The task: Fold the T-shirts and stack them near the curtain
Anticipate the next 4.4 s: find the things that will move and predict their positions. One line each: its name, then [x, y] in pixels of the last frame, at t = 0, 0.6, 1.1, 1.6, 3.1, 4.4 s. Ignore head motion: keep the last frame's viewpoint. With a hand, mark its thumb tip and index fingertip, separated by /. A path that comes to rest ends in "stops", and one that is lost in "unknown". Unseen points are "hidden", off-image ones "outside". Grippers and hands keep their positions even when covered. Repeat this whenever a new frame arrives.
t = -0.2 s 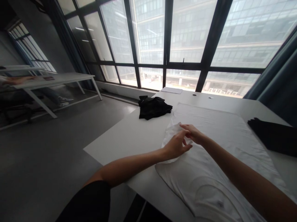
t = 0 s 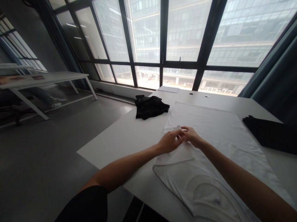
left hand: [183, 138]/[185, 136] [168, 131]/[170, 127] [175, 151]/[181, 144] [176, 163]/[180, 149] [177, 158]/[180, 145] [194, 158]/[200, 150]
right hand: [179, 134]/[179, 129] [186, 143]/[184, 133] [187, 142]/[183, 133] [188, 142]/[183, 135] [180, 148]/[177, 139] [238, 148]/[232, 143]

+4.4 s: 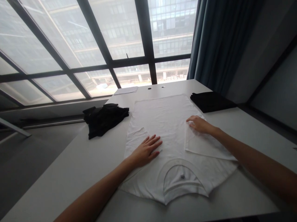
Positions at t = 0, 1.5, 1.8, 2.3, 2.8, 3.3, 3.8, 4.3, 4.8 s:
left hand: [159, 153]/[163, 142] [155, 152]/[155, 137] [155, 151]/[155, 136] [147, 140]/[145, 130] [149, 142]/[146, 132] [150, 144]/[147, 132] [143, 138]/[139, 129] [149, 141]/[146, 131] [149, 141]/[146, 131]
right hand: [190, 125]/[186, 123] [187, 127]/[187, 127] [187, 127]/[187, 126] [187, 127]/[186, 127] [188, 126]/[186, 127] [183, 132]/[185, 123] stops

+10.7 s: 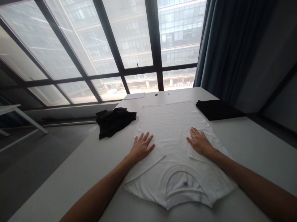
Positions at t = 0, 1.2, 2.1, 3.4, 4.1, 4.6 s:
right hand: [188, 138]/[190, 130] [188, 138]/[190, 130] [188, 137]/[190, 130] [188, 138]/[190, 130] [188, 139]/[188, 131] [195, 159]/[190, 145]

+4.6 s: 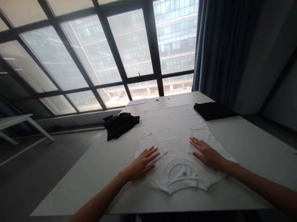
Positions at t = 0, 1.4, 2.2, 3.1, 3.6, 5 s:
white T-shirt: [173, 139] [172, 131] [173, 131] [172, 125] stops
left hand: [155, 166]/[161, 154] [148, 134]/[147, 138] [145, 141]/[142, 145] [142, 123]/[141, 124] [145, 124]/[144, 125] [166, 132]/[166, 127]
right hand: [193, 153]/[188, 141] [192, 128]/[195, 132] [206, 134]/[214, 136] [199, 111]/[202, 111] [195, 116]/[198, 116] [183, 128]/[184, 124]

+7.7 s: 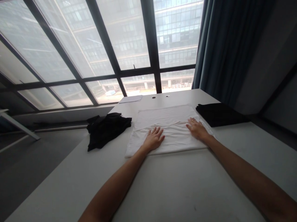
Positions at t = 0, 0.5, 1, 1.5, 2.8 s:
left hand: [164, 136]/[163, 129] [151, 132]/[150, 127] [164, 136]/[163, 128] [170, 143]/[169, 134] [154, 133]/[152, 127]
right hand: [188, 125]/[188, 121] [188, 125]/[189, 120] [178, 131]/[178, 124] [172, 139]/[172, 131] [190, 125]/[192, 120]

